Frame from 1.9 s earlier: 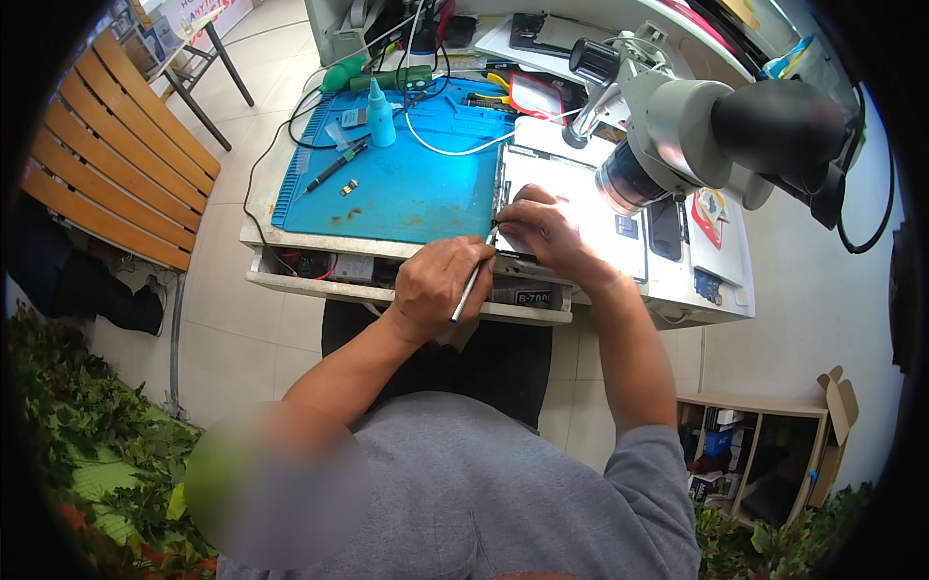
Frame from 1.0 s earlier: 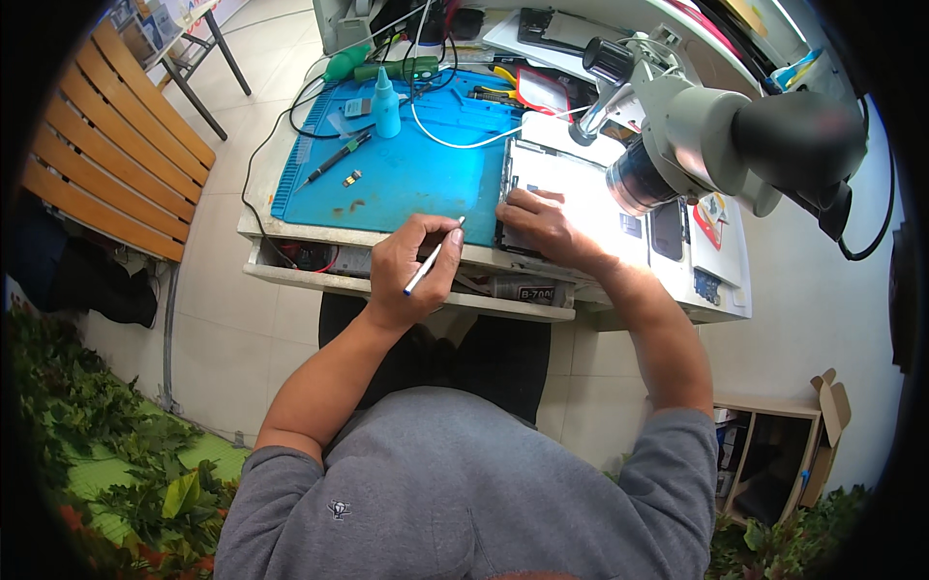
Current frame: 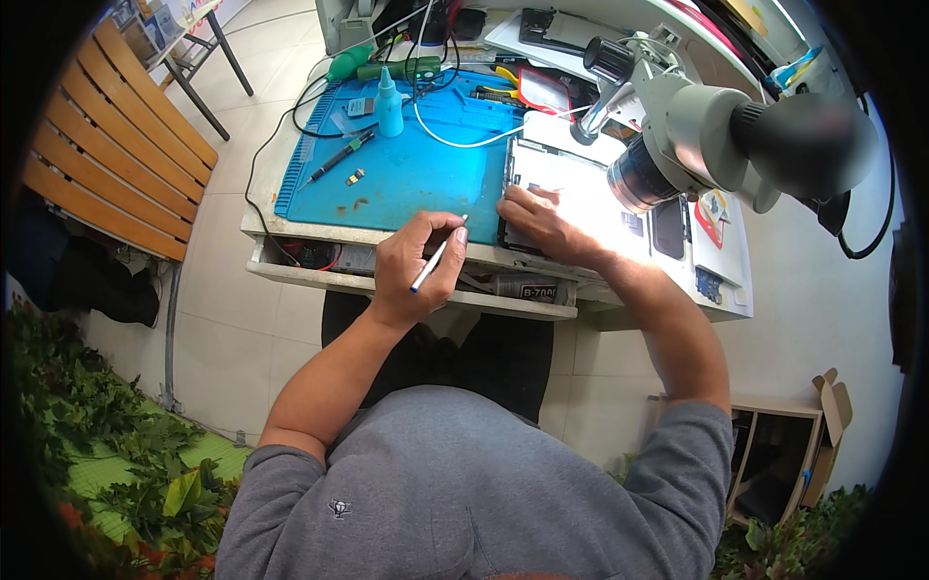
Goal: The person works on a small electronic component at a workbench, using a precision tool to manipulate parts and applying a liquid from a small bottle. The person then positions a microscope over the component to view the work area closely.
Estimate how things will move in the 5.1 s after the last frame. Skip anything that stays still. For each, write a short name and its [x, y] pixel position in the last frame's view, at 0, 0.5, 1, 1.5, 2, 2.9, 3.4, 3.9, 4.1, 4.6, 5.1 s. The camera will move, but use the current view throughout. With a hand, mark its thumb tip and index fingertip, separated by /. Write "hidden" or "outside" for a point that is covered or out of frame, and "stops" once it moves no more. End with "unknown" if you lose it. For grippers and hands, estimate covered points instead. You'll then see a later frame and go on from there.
slim silver precision knife: [434, 260] [435, 261] [435, 259] [434, 258] [433, 260] [433, 258] [432, 260] [433, 261] [433, 261] [433, 259] [426, 198]
left hand: [459, 234]/[457, 224] [461, 234]/[456, 224] [461, 234]/[456, 224] [460, 233]/[455, 224] [459, 234]/[455, 224] [456, 231]/[452, 221] [455, 232]/[453, 222] [455, 233]/[452, 221] [457, 233]/[453, 222] [459, 234]/[454, 223] [422, 194]/[445, 190]
right hand: [515, 222]/[504, 210] [522, 223]/[512, 209] [525, 229]/[510, 212] [521, 228]/[513, 214] [524, 227]/[509, 205] [523, 225]/[505, 207] [523, 215]/[505, 203] [518, 214]/[514, 201] [513, 223]/[515, 207] [511, 207]/[515, 202] [512, 201]/[512, 198]

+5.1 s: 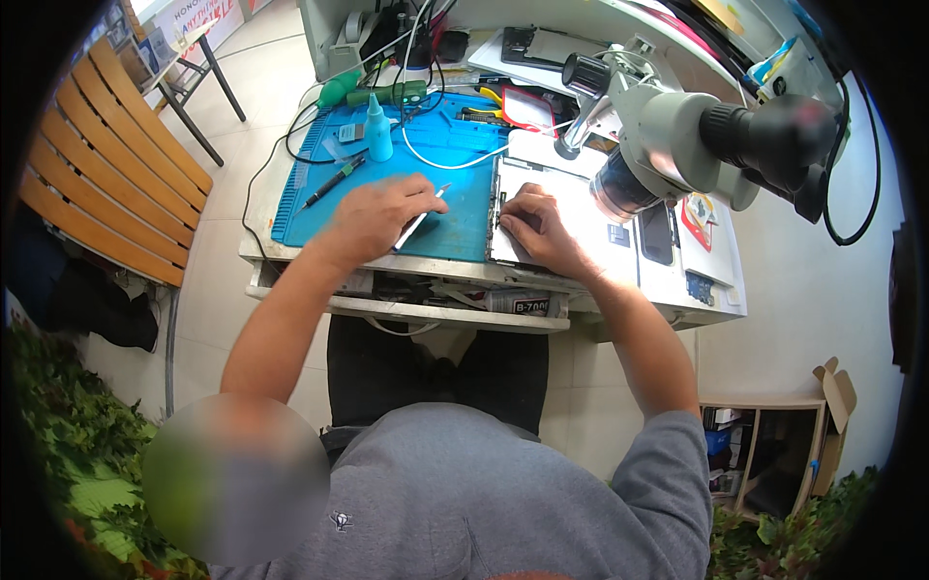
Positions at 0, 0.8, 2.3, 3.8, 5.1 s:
slim silver precision knife: [418, 220] [409, 198] stops
left hand: [413, 217]/[436, 212] [492, 228]/[488, 218] [503, 230]/[498, 216] [457, 251]/[476, 241] [473, 228]/[455, 231]
right hand: [501, 220]/[501, 216] [498, 226]/[496, 219] [511, 236]/[512, 230] [500, 234]/[498, 228] [484, 220]/[486, 218]

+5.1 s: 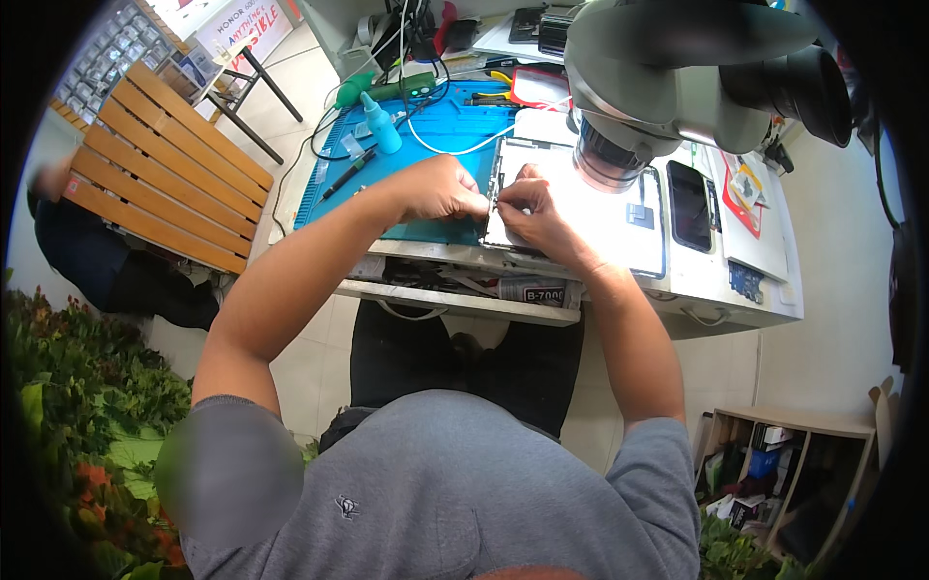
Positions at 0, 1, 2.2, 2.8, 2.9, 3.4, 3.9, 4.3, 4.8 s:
left hand: [481, 213]/[466, 217] [477, 210]/[475, 218] [486, 209]/[484, 200] [494, 213]/[489, 202] [493, 210]/[488, 199] [494, 195]/[488, 190] [490, 211]/[491, 190] [492, 218]/[492, 204] [485, 227]/[490, 215]
right hand: [496, 204]/[498, 202] [500, 207]/[508, 205] [501, 215]/[501, 212] [515, 204]/[511, 189] [514, 202]/[510, 184] [514, 204]/[512, 188] [516, 195]/[515, 172] [502, 180]/[507, 175] [513, 190]/[514, 174]

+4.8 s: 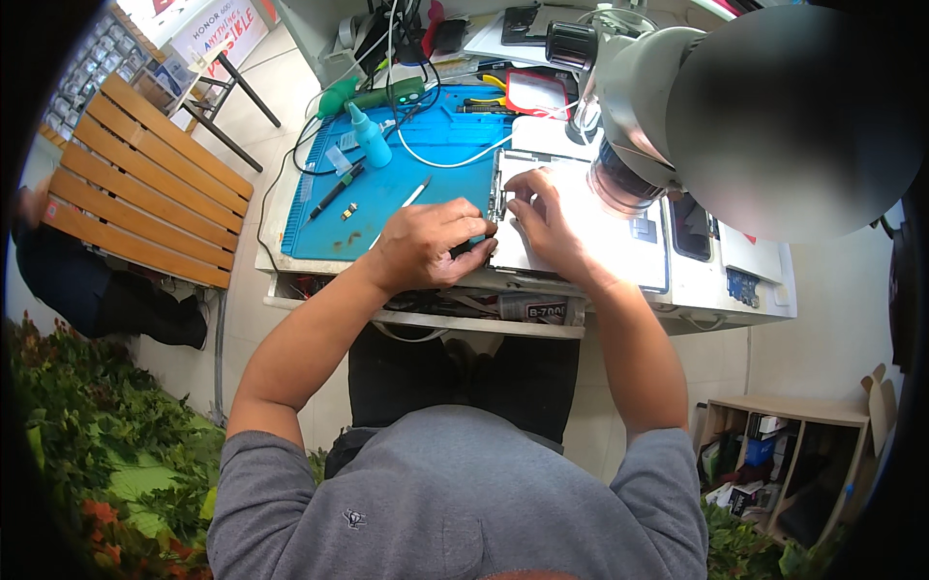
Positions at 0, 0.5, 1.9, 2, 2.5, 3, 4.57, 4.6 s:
left hand: [483, 245]/[489, 233] [470, 228]/[477, 206] [487, 227]/[507, 168] [487, 225]/[506, 163] [491, 218]/[494, 158] [489, 210]/[482, 165] [486, 196]/[479, 173] [486, 196]/[479, 173]
right hand: [511, 204]/[512, 188] [495, 235]/[501, 224] [505, 237]/[500, 226] [503, 240]/[501, 230] [504, 250]/[502, 236] stops

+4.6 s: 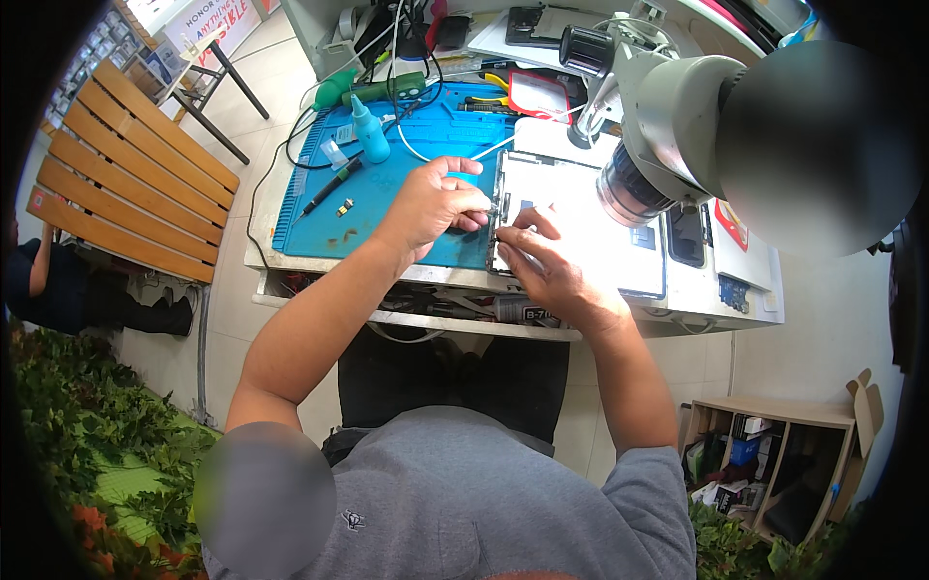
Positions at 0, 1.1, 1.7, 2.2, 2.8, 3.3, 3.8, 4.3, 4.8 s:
left hand: [488, 196]/[479, 172] [476, 205]/[473, 182] [469, 204]/[466, 177] [470, 205]/[465, 176] [455, 207]/[469, 181] [477, 221]/[479, 187] [498, 223]/[491, 211] [493, 215]/[483, 212] [487, 217]/[484, 211]
right hand: [505, 252]/[503, 240] [506, 252]/[505, 240] [504, 236]/[508, 227] [516, 218]/[516, 211] [509, 212]/[511, 205] [507, 209]/[508, 198] [523, 201]/[522, 194] [509, 206]/[517, 201] [508, 202]/[521, 195]

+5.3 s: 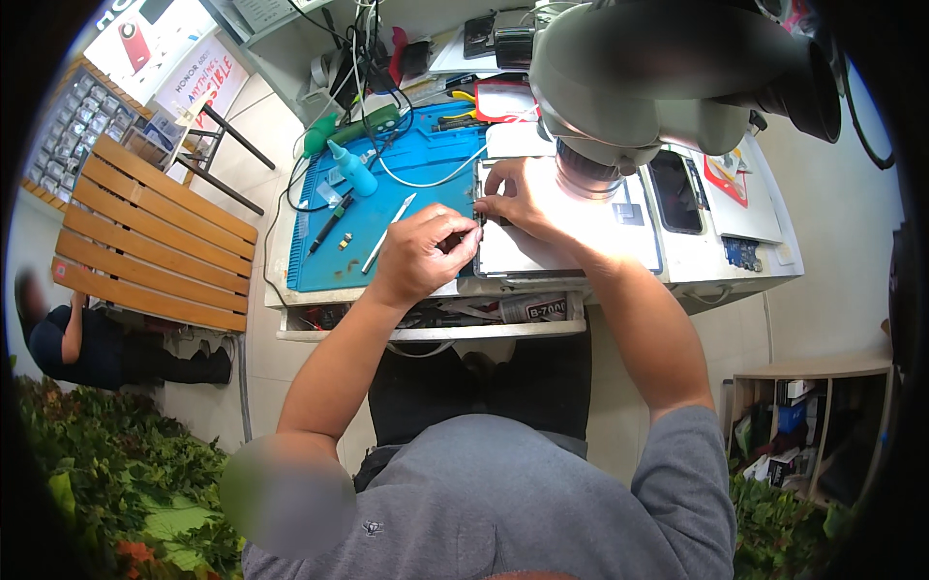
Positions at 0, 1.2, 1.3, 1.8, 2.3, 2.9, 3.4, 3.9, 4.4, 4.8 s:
small light-blue squeeze bottle: [354, 171] [355, 162] [364, 172] [433, 265] [450, 265] [464, 263] [471, 258] stops
left hand: [476, 236]/[473, 229] [384, 173]/[355, 155] [388, 189]/[365, 160] [442, 288]/[436, 248] [458, 279]/[446, 253] [466, 288]/[455, 256] [472, 288]/[459, 264] stops
right hand: [484, 207]/[500, 193] [495, 219]/[497, 214] [495, 219]/[500, 213] [496, 214]/[501, 207] [493, 212]/[500, 206] [491, 211]/[506, 206] [489, 213]/[506, 206] [493, 212]/[505, 206] [507, 221]/[502, 215] [507, 227]/[501, 212]

